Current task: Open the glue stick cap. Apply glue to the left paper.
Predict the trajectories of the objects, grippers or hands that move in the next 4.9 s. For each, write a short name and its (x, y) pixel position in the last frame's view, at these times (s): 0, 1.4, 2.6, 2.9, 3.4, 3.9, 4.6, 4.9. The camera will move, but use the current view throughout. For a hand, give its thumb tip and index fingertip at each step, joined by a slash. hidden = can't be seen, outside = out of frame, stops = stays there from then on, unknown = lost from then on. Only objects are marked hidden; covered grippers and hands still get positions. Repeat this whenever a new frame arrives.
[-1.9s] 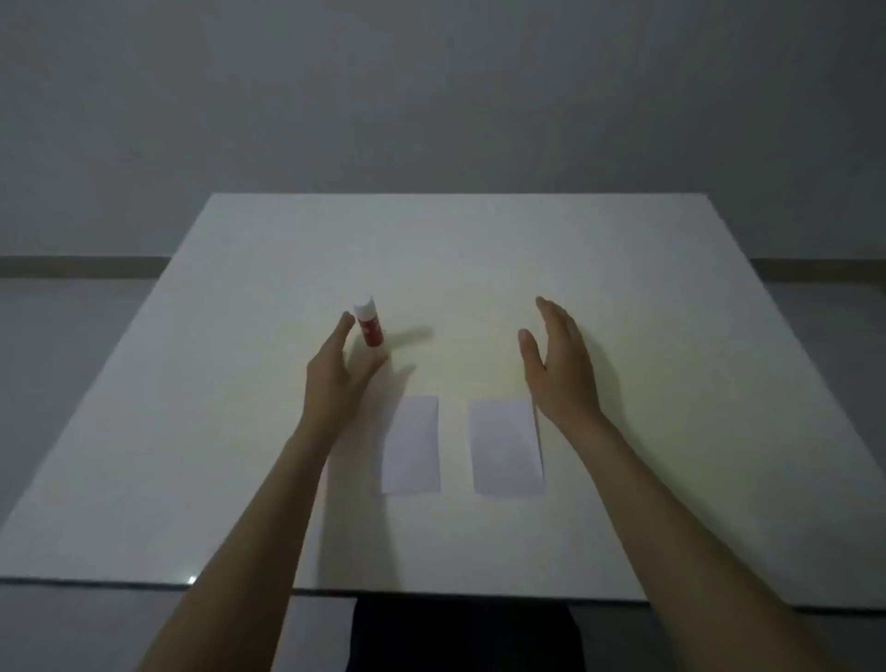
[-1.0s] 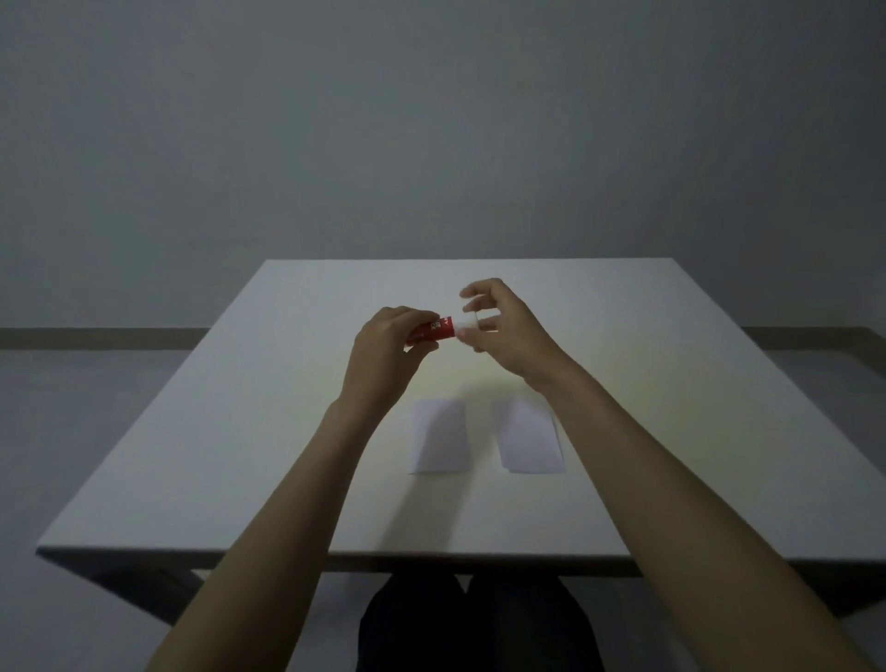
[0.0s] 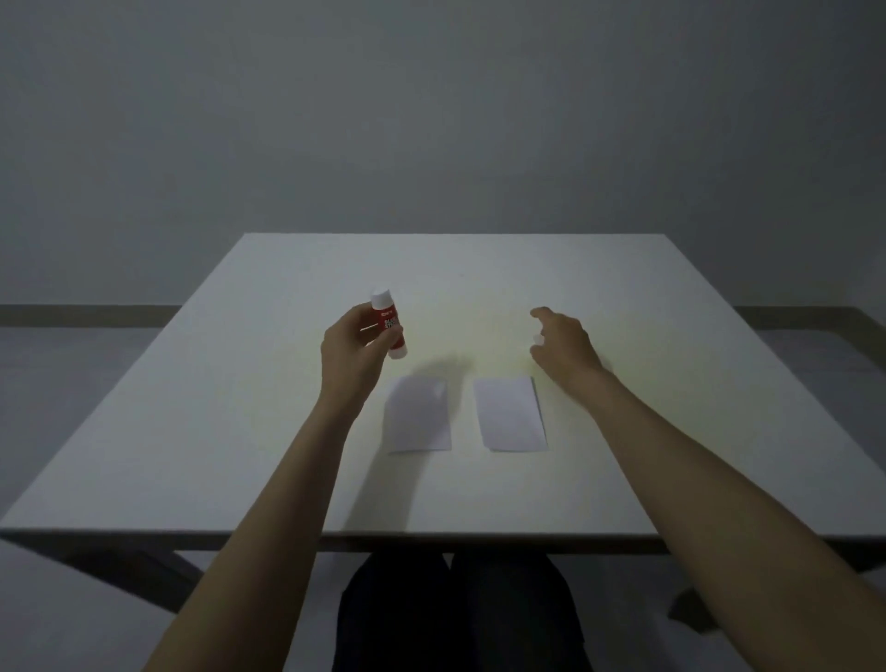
red glue stick: (389, 324) (432, 333) (455, 372) (434, 391) (423, 411) (464, 399) (420, 396) (461, 360)
left hand: (395, 331)/(391, 312) (440, 331)/(432, 322) (403, 439)/(404, 379) (408, 447)/(399, 366) (404, 443)/(398, 367) (407, 446)/(397, 370) (406, 448)/(397, 375) (405, 447)/(398, 379)
right hand: (543, 342)/(535, 315) (466, 338)/(456, 352) (448, 369)/(447, 361) (426, 395)/(425, 380) (413, 421)/(412, 407) (456, 402)/(452, 393) (414, 396)/(415, 398) (456, 362)/(454, 361)

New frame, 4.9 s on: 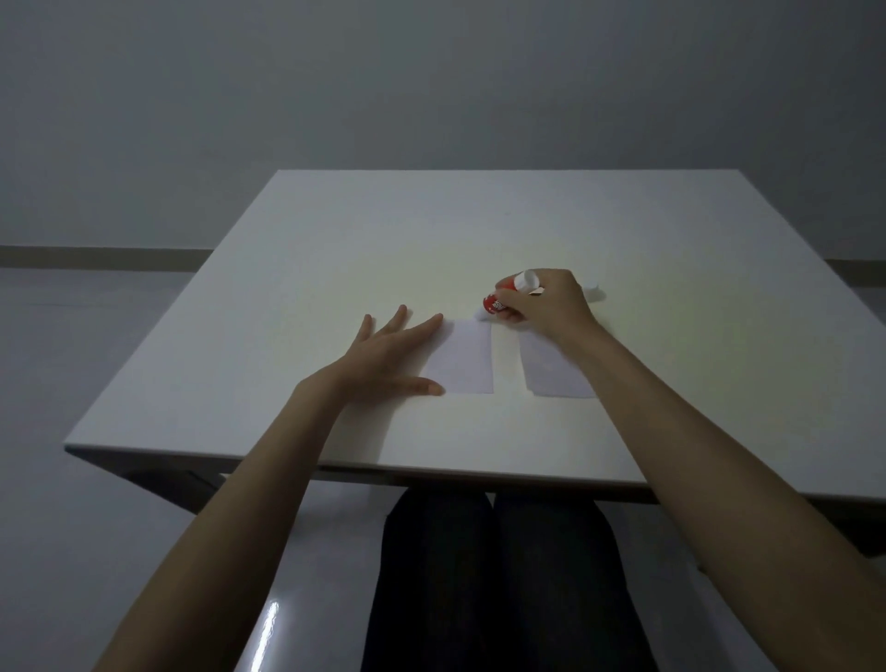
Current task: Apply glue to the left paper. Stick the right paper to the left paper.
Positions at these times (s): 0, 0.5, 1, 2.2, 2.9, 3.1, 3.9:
red glue stick: (507, 294) (459, 326) (420, 259) (420, 266) stops
white paper slip with printed marks: (461, 356) (461, 356) (461, 356) (480, 320) (551, 310) (574, 319) (572, 349)
left hand: (444, 383)/(437, 315) (450, 329)/(458, 301) (428, 252)/(419, 250) (392, 272)/(391, 276) (506, 317)/(490, 306) (532, 317)/(506, 297) (535, 346)/(510, 312)
right hand: (500, 297)/(498, 296) (471, 320)/(455, 327) (449, 385)/(440, 364) (530, 320)/(527, 328) (585, 320)/(585, 327) (596, 334)/(598, 340) (597, 368)/(598, 372)

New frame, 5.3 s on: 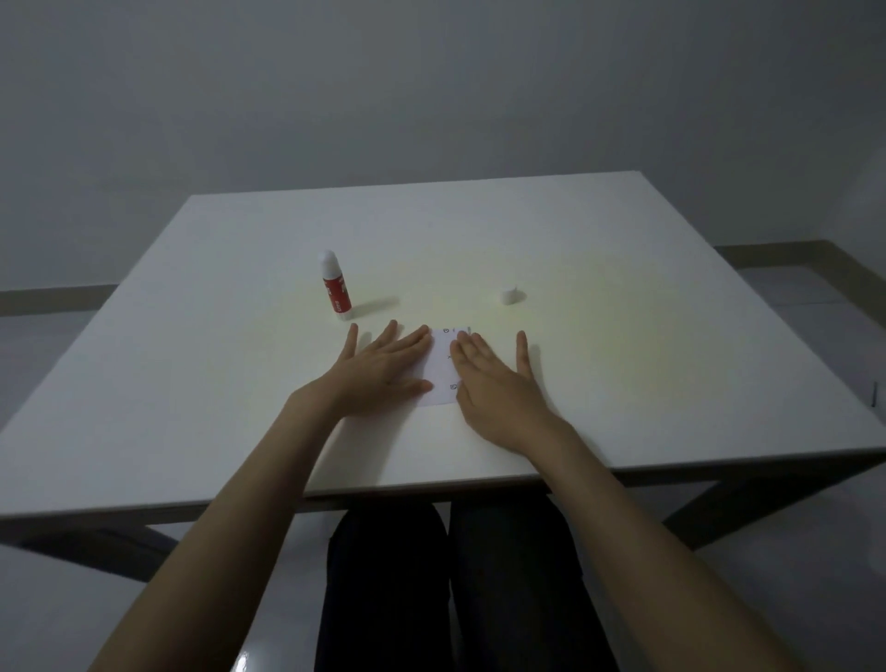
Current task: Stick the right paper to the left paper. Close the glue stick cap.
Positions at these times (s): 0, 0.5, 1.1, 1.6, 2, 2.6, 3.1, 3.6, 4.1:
red glue stick: (336, 287) (336, 287) (336, 287) (336, 287) (336, 287) (336, 287) (369, 263) (417, 270) (412, 272)
left hand: (429, 377)/(429, 326) (424, 395)/(416, 325) (423, 398)/(416, 326) (424, 402)/(414, 328) (346, 322)/(341, 311) (345, 304)/(308, 285) (375, 263)/(384, 258) (420, 265)/(424, 255) (419, 263)/(416, 263)
right hand: (460, 375)/(455, 331) (442, 356)/(444, 318) (408, 407)/(403, 356) (450, 372)/(444, 329) (451, 376)/(456, 324) (545, 324)/(533, 320) (471, 298)/(462, 296) (426, 321)/(447, 298) (421, 319)/(442, 297)

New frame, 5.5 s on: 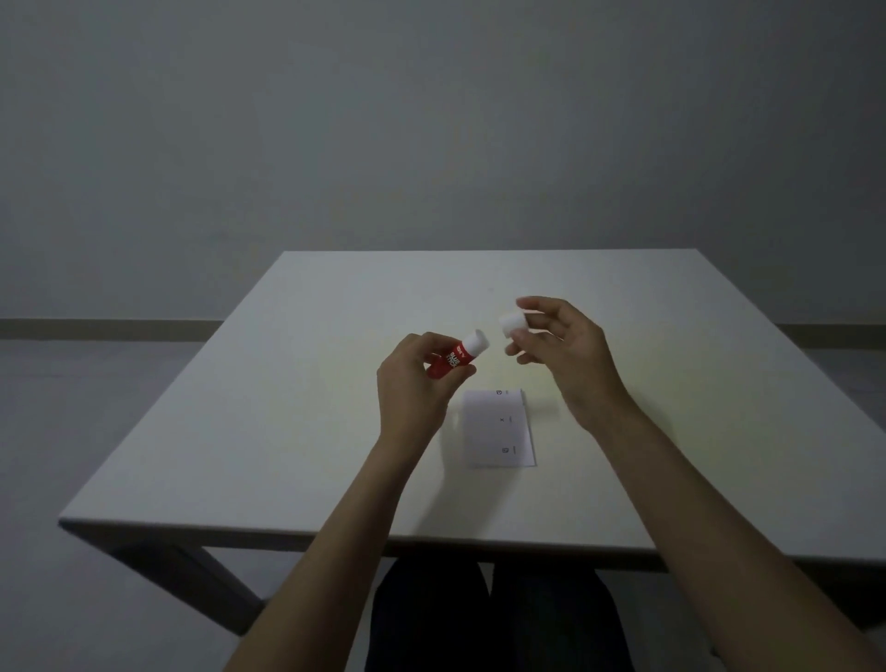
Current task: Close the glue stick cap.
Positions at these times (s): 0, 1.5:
red glue stick: (455, 358) (422, 355)
white glue stick cap: (514, 323) (421, 336)
left hand: (472, 365)/(459, 347) (442, 363)/(416, 356)
right hand: (512, 330)/(517, 306) (529, 366)/(526, 391)

